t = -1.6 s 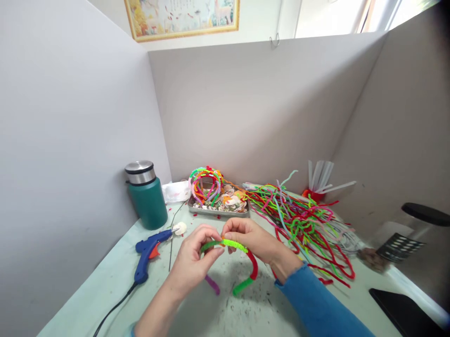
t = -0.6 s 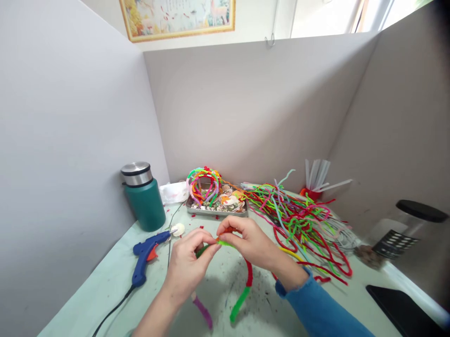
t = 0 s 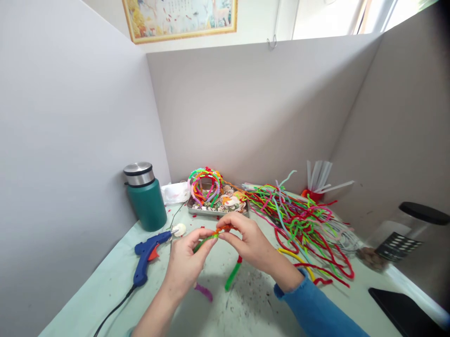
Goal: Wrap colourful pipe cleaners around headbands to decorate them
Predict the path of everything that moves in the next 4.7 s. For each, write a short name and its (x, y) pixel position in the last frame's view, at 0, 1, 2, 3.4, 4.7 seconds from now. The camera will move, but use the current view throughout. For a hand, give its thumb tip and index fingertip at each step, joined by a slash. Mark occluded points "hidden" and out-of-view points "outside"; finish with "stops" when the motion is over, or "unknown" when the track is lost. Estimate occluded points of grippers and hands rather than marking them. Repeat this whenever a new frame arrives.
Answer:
multicoloured pipe-cleaner headband with orange coil: (218, 234) (217, 228) (216, 225) (216, 232) (220, 235)
left hand: (216, 239)/(217, 235) (212, 233)/(208, 231) (207, 233)/(202, 230) (210, 238)/(212, 227) (210, 241)/(218, 237)
right hand: (222, 233)/(218, 231) (226, 229)/(221, 223) (226, 227)/(228, 221) (226, 227)/(225, 228) (218, 242)/(218, 231)

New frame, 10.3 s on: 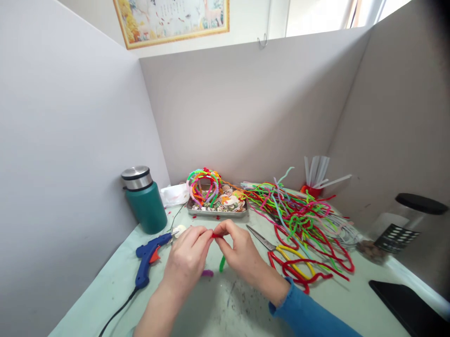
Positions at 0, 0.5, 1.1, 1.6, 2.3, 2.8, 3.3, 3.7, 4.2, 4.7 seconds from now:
multicoloured pipe-cleaner headband with orange coil: (213, 236) (215, 236) (210, 222) (211, 221) (214, 219) (214, 224) stops
left hand: (209, 240)/(215, 234) (210, 240)/(214, 238) (204, 233)/(197, 214) (198, 230)/(202, 220) (202, 230)/(198, 220) (203, 230)/(205, 226) (197, 230)/(199, 234) (195, 232)/(196, 234) (197, 229)/(197, 231) (197, 229)/(197, 234)
right hand: (220, 238)/(216, 236) (220, 238)/(216, 238) (228, 224)/(226, 222) (225, 226)/(219, 221) (230, 224)/(226, 221) (227, 227)/(225, 224) (224, 231)/(223, 228) stops

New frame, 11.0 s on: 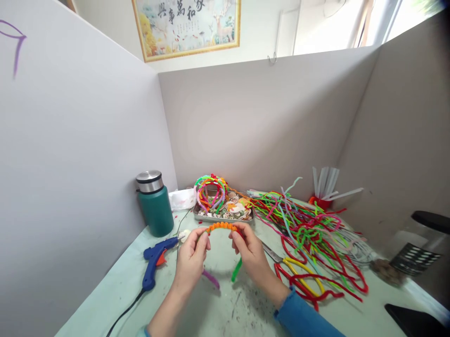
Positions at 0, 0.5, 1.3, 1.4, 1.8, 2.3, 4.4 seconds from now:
multicoloured pipe-cleaner headband with orange coil: (221, 226) (221, 226) (217, 226) (217, 223) (218, 179) (213, 182) (213, 182)
left hand: (208, 234)/(209, 234) (207, 233)/(209, 233) (201, 231)/(204, 229) (198, 230)/(201, 226) (191, 231)/(192, 227) (200, 235)/(200, 231) (269, 265)/(266, 250)
right hand: (236, 233)/(232, 230) (236, 232)/(231, 234) (233, 239)/(234, 247) (235, 237)/(237, 247) (229, 194)/(226, 199) (224, 201)/(223, 203) (243, 268)/(238, 268)

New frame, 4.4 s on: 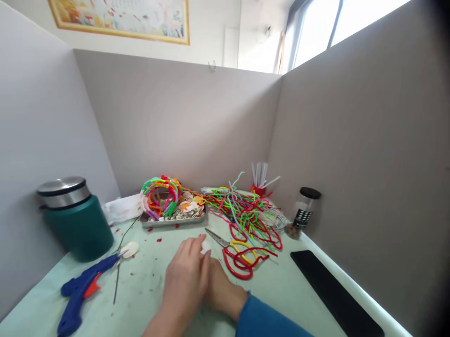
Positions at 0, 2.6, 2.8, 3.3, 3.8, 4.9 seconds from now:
plain thin white headband: hidden hidden hidden (267, 192) (268, 193) (192, 227)
left hand: (211, 253)/(210, 241) (203, 273)/(205, 272) (203, 273)/(205, 273) (202, 274)/(205, 274) (202, 274)/(205, 274) (176, 247)/(184, 241)
right hand: (192, 264)/(188, 266) (260, 200)/(262, 195) (257, 194)/(258, 189) (262, 186)/(264, 181) (267, 181)/(268, 178) (212, 221)/(205, 218)

